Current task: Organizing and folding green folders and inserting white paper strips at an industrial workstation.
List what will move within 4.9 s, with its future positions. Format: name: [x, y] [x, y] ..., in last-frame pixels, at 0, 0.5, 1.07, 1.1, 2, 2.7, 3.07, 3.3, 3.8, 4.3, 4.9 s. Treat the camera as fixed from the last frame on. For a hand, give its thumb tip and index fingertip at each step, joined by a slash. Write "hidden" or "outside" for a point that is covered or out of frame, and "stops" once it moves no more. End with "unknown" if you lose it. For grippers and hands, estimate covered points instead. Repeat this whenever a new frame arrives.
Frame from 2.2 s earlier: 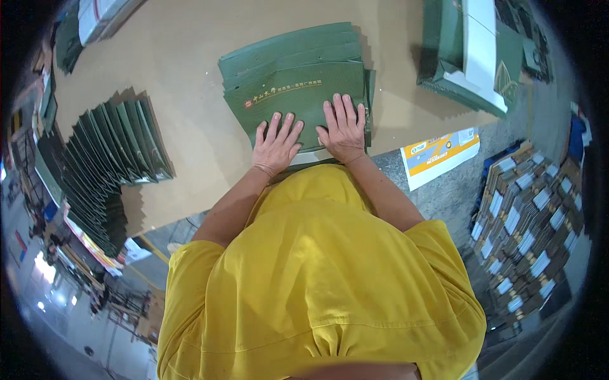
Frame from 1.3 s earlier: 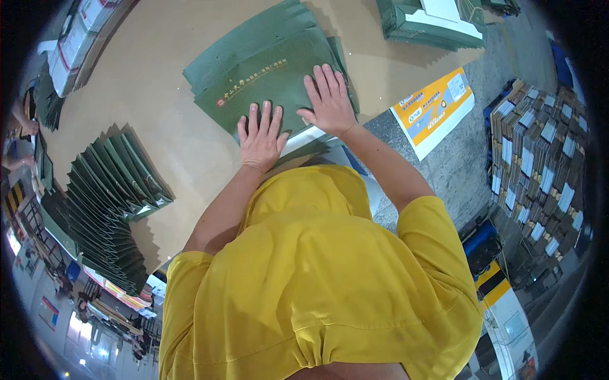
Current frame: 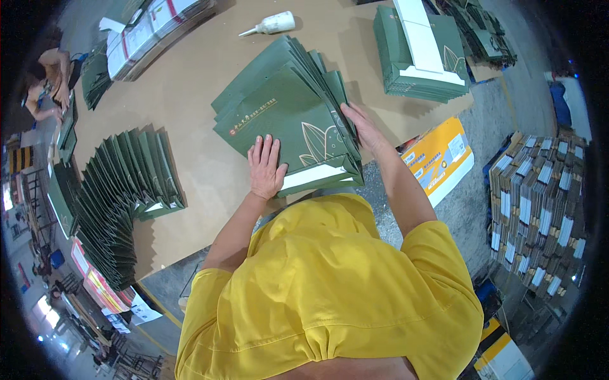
stack of green paper bags: [287, 116] [243, 120] [221, 128] [221, 127] [216, 125] [209, 129] [210, 125] [208, 127] [214, 121] [213, 122] [224, 112]
small bunch of green paper bags: hidden hidden hidden hidden [262, 122] [288, 115] [285, 76] [278, 75] [282, 70] [280, 80] [281, 79]
left hand: [284, 164]/[276, 139] [221, 153]/[224, 138] [198, 129]/[212, 129] [207, 127]/[216, 130] [204, 127]/[210, 125] [202, 134]/[209, 130] [203, 132]/[212, 132] [202, 133]/[209, 134] [211, 130]/[215, 125] [209, 133]/[215, 127] [216, 128]/[215, 116]
right hand: [342, 104]/[337, 103] [263, 147]/[282, 97] [231, 136]/[250, 100] [231, 137]/[250, 99] [262, 153]/[290, 109] [301, 125]/[318, 74] [303, 69]/[307, 27] [289, 62]/[291, 23] [294, 64]/[281, 45] [284, 117]/[293, 58] [293, 89]/[299, 88]

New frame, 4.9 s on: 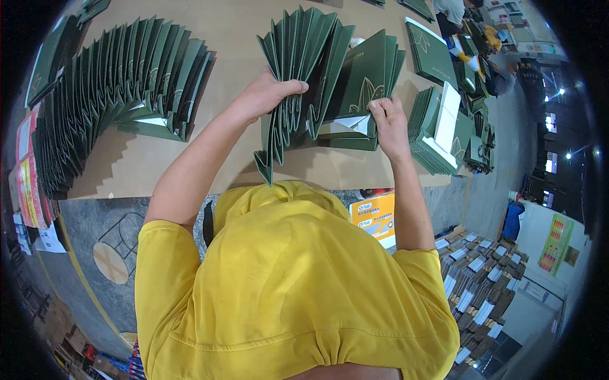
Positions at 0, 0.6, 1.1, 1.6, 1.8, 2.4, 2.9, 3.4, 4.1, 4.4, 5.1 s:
stack of green paper bags: [301, 81] [301, 80] [302, 80] [305, 81] [309, 81] [306, 84] [298, 77] [281, 68] [292, 90] [265, 129] [284, 137]
small bunch of green paper bags: [366, 92] [366, 94] [368, 95] [368, 87] [365, 84] [350, 77] [352, 94] [388, 120] [428, 118] [370, 95] [331, 83]
left hand: [299, 88]/[288, 78] [305, 86]/[301, 81] [303, 86]/[285, 74] [309, 86]/[293, 79] [321, 90]/[306, 77] [320, 88]/[309, 80] [306, 80]/[299, 81] [280, 60]/[274, 64] [338, 117]/[334, 88] [336, 137]/[338, 122] [299, 145]/[307, 125]
right hand: [372, 105]/[372, 107] [350, 141]/[375, 112] [364, 131]/[379, 117] [362, 114]/[373, 99] [351, 111]/[364, 93] [332, 104]/[347, 77] [359, 115]/[362, 87] [423, 159]/[425, 137] [453, 173]/[463, 156] [403, 151]/[408, 129] [355, 129]/[365, 113]

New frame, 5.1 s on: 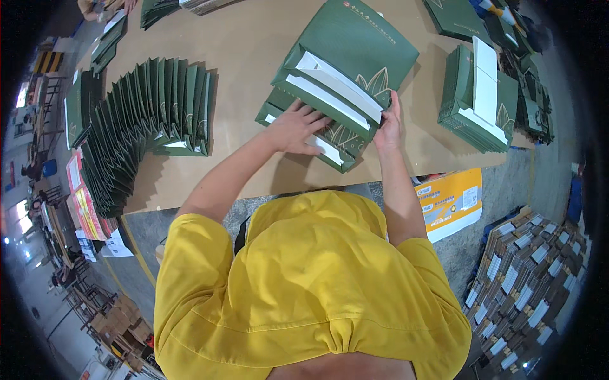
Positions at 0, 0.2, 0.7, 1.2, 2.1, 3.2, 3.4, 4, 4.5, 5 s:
stack of green paper bags: [309, 133] [316, 133] [336, 101] [330, 91] stops
small bunch of green paper bags: [344, 66] [348, 67] [331, 87] [334, 88] [327, 88] hidden hidden hidden hidden hidden
left hand: [319, 140]/[325, 117] [313, 139]/[322, 119] [312, 124]/[305, 104] [254, 137]/[241, 122] [311, 116]/[309, 113] [327, 116]/[318, 89] [325, 117]/[319, 91] [307, 127]/[310, 105] [317, 117]/[305, 91] [323, 126]/[311, 102]
right hand: [382, 111]/[392, 90] [383, 111]/[394, 90] [362, 143]/[379, 116] [357, 140]/[375, 116] [355, 136]/[369, 115] [344, 140]/[353, 117] [317, 138]/[334, 112] [312, 152]/[333, 125] [312, 145]/[327, 118] [342, 97]/[348, 69]

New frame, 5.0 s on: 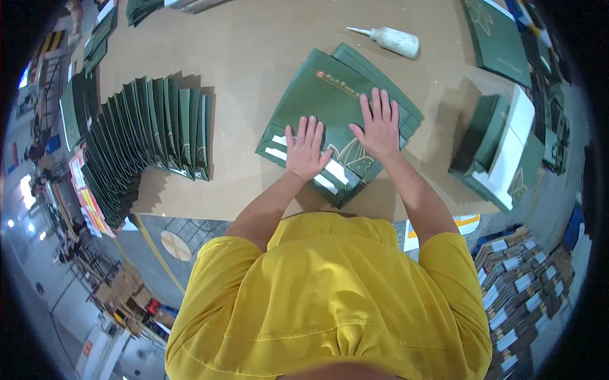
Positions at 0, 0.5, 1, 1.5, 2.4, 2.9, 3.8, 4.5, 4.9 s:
stack of green paper bags: [335, 123] [335, 123] [335, 123] [335, 123] [335, 123] [338, 122] [337, 120] [335, 136] [319, 133]
left hand: [328, 151]/[318, 124] [322, 148]/[310, 121] [326, 150]/[314, 124] [332, 158]/[320, 131] [322, 138]/[311, 110] [322, 147]/[313, 114] [327, 135]/[312, 106] [303, 120]/[309, 110] [290, 117]/[308, 111]
right hand: [352, 124]/[364, 94] [368, 115]/[386, 86] [353, 104]/[366, 72] [289, 89]/[288, 59] [355, 171]/[360, 169] [352, 169]/[355, 172] [379, 147]/[381, 141] [327, 156]/[343, 118] [307, 153]/[340, 120]

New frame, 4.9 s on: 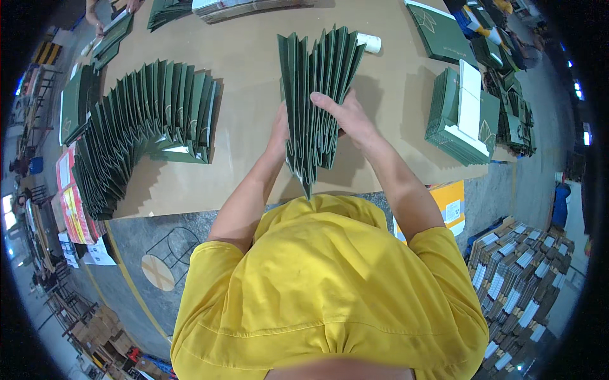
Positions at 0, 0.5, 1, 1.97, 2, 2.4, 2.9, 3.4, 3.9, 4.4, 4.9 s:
stack of green paper bags: [317, 104] [318, 106] [317, 102] [310, 98] [309, 98] [308, 96] [310, 93] [307, 89] [307, 85] [307, 82] [303, 79]
left hand: [290, 99]/[302, 100] [275, 114]/[283, 109] [302, 109]/[300, 102] [322, 176]/[297, 132] [323, 175]/[298, 130] [303, 171]/[292, 126] [306, 166]/[291, 121] [300, 155]/[284, 115] [327, 154]/[303, 105] [324, 144]/[302, 102] [317, 140]/[295, 99]
right hand: [317, 92]/[334, 87] [333, 106]/[341, 91] [310, 113]/[333, 94] [320, 97]/[335, 83] [319, 97]/[335, 83] [310, 95]/[325, 78] [313, 91]/[328, 76] [317, 90]/[330, 76] [316, 79]/[329, 75] [318, 78]/[329, 77] [318, 88]/[330, 74]

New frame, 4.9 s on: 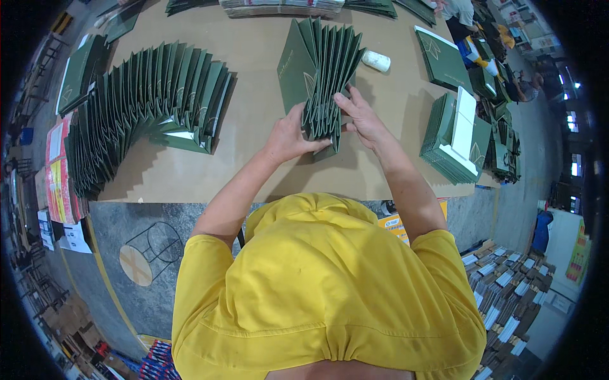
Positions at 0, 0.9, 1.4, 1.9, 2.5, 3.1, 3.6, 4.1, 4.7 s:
stack of green paper bags: [321, 84] [339, 79] [334, 74] [339, 75] [343, 75] [319, 105] [323, 123] stops
left hand: [325, 143]/[309, 101] [315, 126]/[303, 99] [326, 134]/[313, 103] [325, 122]/[312, 99] [341, 136]/[338, 105] [336, 145]/[342, 116] [327, 154]/[330, 131] [297, 150]/[301, 131] [297, 152]/[302, 132]
right hand: [336, 94]/[343, 83] [379, 99]/[379, 93] [344, 78]/[353, 67] [352, 85]/[359, 70] [343, 84]/[353, 76] [361, 131]/[355, 124] [325, 145]/[336, 124] [316, 152]/[330, 131] [282, 141]/[298, 117]

